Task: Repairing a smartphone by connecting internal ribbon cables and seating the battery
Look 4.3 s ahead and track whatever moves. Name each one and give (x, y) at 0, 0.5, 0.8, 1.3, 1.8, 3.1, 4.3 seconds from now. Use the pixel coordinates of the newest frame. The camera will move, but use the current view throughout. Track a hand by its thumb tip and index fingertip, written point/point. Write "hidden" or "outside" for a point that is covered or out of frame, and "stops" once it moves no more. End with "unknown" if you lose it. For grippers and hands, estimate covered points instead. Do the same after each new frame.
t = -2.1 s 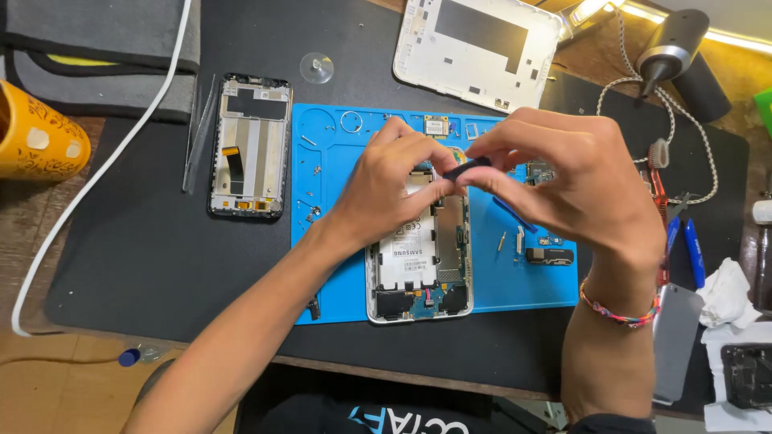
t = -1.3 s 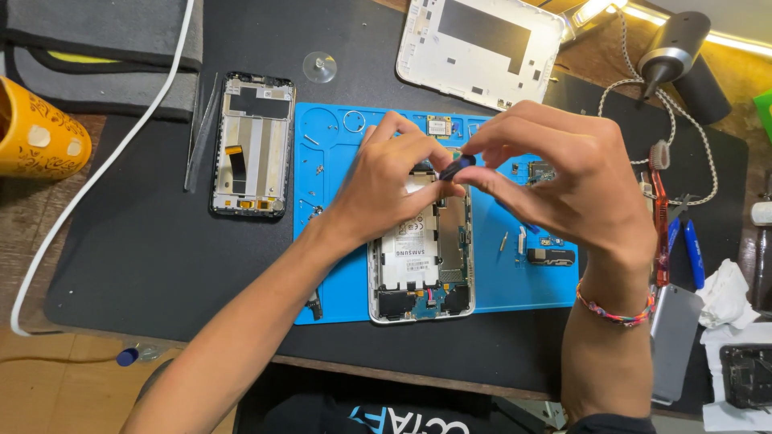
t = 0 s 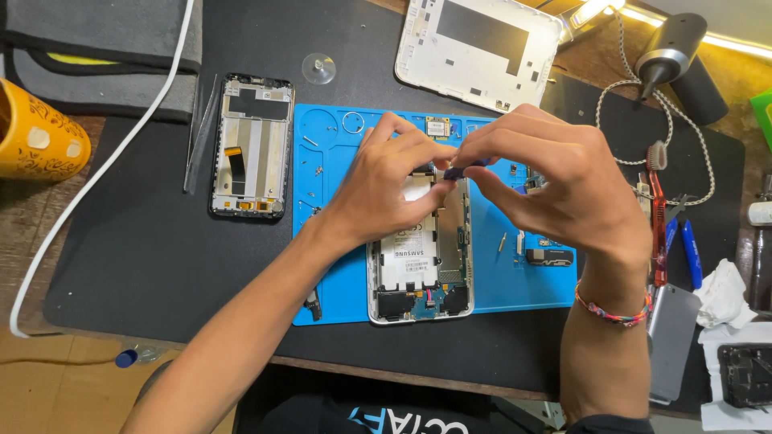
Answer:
dark blue precision screwdriver: (458, 171) (464, 172) (468, 169) (473, 170) (487, 173) (510, 163) (612, 196)
left hand: (450, 185)/(457, 158) (447, 188)/(453, 171) (455, 186)/(455, 165) (457, 188)/(457, 166) (453, 186)/(464, 176) (441, 168)/(453, 166) (426, 193)/(430, 184)
right hand: (465, 166)/(465, 163) (478, 168)/(459, 168) (474, 168)/(471, 162) (474, 177)/(477, 162) (493, 175)/(482, 171) (496, 171)/(510, 151) (592, 210)/(607, 173)

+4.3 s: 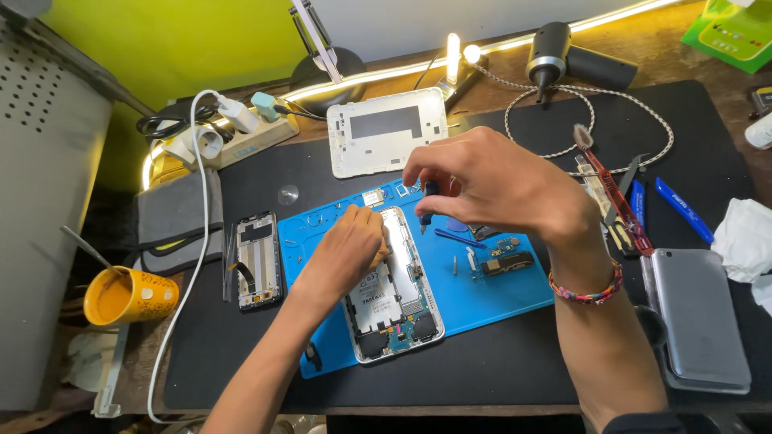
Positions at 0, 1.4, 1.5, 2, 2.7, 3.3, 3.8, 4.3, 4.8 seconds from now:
dark blue precision screwdriver: (428, 203) (424, 215) (426, 215) (450, 203) (444, 200) (384, 214) (387, 219) stops
left hand: (378, 246)/(373, 238) (376, 242)/(374, 231) (376, 242)/(374, 233) (414, 237)/(414, 232) (382, 202)/(382, 201) (323, 237)/(326, 238) (326, 238)/(329, 240) stops
right hand: (418, 217)/(413, 189) (413, 226)/(403, 204) (413, 226)/(406, 203) (437, 211)/(427, 183) (430, 208)/(423, 184) (382, 225)/(376, 211) (384, 234)/(373, 220) stops

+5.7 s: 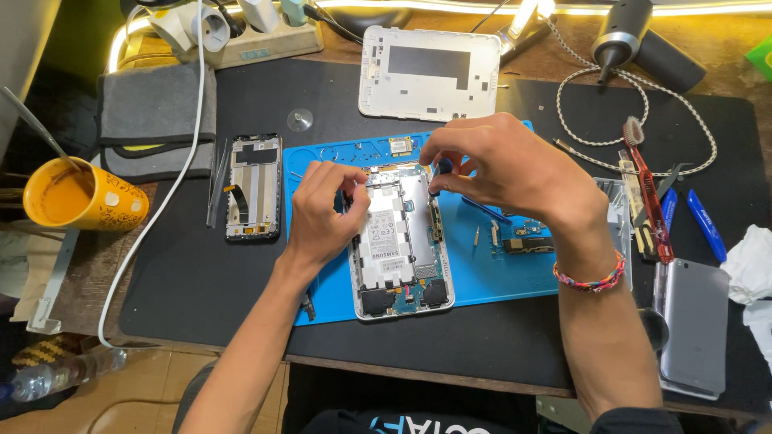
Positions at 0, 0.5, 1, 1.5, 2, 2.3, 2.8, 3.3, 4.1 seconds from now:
dark blue precision screwdriver: (440, 172) (435, 180) (440, 179) (440, 178) (411, 173) (413, 157) (399, 174) (399, 173) (398, 164)
left hand: (358, 184)/(363, 185) (352, 176)/(358, 178) (337, 180)/(337, 170) (377, 291)/(361, 203) (340, 231)/(322, 153) (287, 176)/(290, 170) (349, 202)/(339, 190) (353, 202)/(339, 188) (376, 206)/(366, 189)
right hand: (433, 186)/(428, 169) (430, 196)/(426, 187) (435, 190)/(429, 184) (435, 188)/(423, 180) (408, 185)/(409, 173) (411, 167)/(405, 153) (400, 188)/(389, 175) (398, 186)/(389, 174) (397, 175)/(385, 161)

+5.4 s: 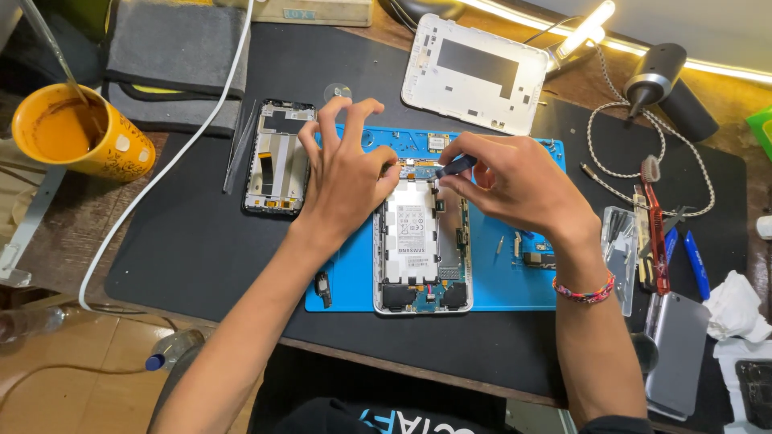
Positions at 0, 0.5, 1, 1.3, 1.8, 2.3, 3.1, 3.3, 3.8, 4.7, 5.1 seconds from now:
dark blue precision screwdriver: (456, 166) (453, 168) (457, 168) (454, 169) (449, 173) (441, 163) (420, 182) (406, 181) (405, 177) (404, 176) (385, 170)
left hand: (387, 165)/(382, 168) (389, 162)/(379, 174) (385, 153)/(375, 164) (392, 155)/(385, 161) (393, 171)/(389, 158) (380, 170)/(384, 174) (384, 165)/(384, 164) (369, 157)/(374, 154) (355, 143)/(361, 141) (354, 142)/(360, 143) (357, 149)/(362, 149)
right hand: (453, 179)/(444, 166) (451, 183)/(442, 169) (452, 182)/(446, 168) (452, 183)/(443, 169) (446, 185)/(435, 171) (443, 175)/(428, 159) (420, 191)/(407, 179) (408, 191)/(396, 178) (404, 185)/(396, 174) (401, 183)/(397, 173) (378, 183)/(377, 177)

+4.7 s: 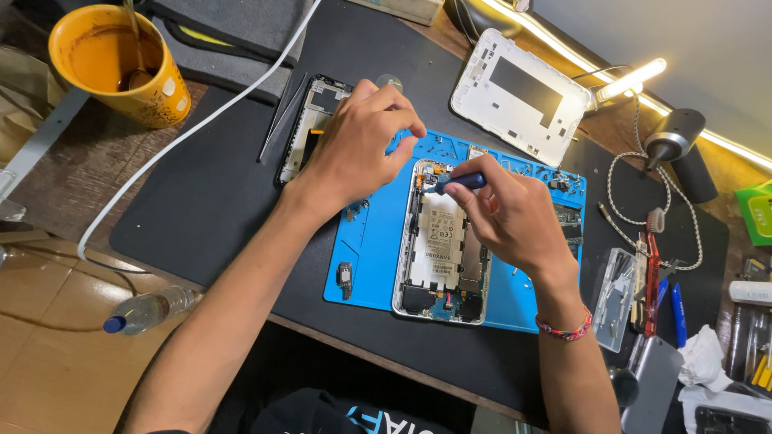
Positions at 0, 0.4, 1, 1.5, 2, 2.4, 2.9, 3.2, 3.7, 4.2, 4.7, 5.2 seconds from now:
dark blue precision screwdriver: (460, 183) (442, 173) (450, 171) (452, 172) (447, 172) (441, 173) (451, 176) (451, 172) (454, 171) (451, 180) (463, 174) (465, 174)
left hand: (410, 138)/(417, 141) (411, 146)/(416, 147) (434, 192)/(435, 183) (436, 184)/(435, 183) (426, 185)/(431, 191) (429, 190)/(425, 192) (444, 184)/(437, 187) (455, 196)/(430, 181) (443, 194)/(435, 179) (439, 193)/(436, 186) (449, 191)/(439, 183) (452, 198)/(436, 185)
right hand: (456, 189)/(453, 179) (432, 184)/(433, 178) (439, 183)/(439, 178) (422, 188)/(440, 180) (440, 169)/(458, 174) (444, 179)/(446, 176) (464, 176)/(446, 165) (457, 175)/(445, 160) (464, 172)/(452, 157) (467, 178)/(450, 175) (461, 183)/(455, 177) (463, 182)/(462, 167)

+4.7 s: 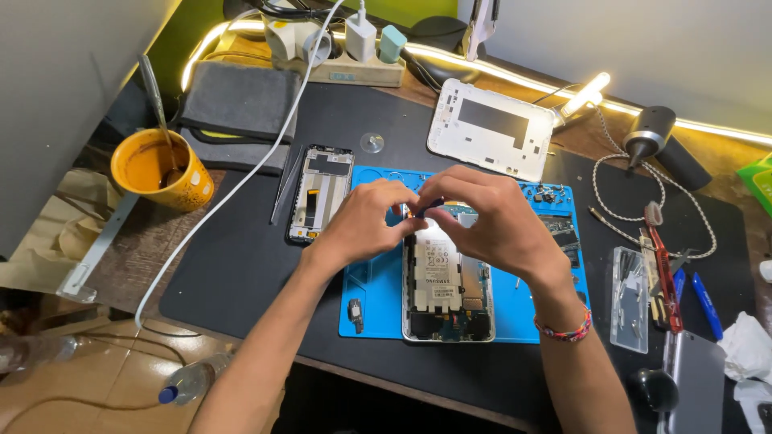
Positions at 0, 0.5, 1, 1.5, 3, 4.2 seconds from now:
dark blue precision screwdriver: (428, 206) (431, 205) (431, 206) (435, 205) (568, 216) (573, 227)
left hand: (429, 222)/(420, 217) (433, 228)/(418, 218) (426, 225)/(420, 217) (428, 219)/(422, 212) (452, 240)/(451, 239) (456, 242)/(447, 241)
right hand: (430, 214)/(420, 210) (432, 212)/(424, 200) (435, 209)/(423, 204) (441, 211)/(436, 199) (567, 206)/(563, 190) (571, 216)/(568, 197)

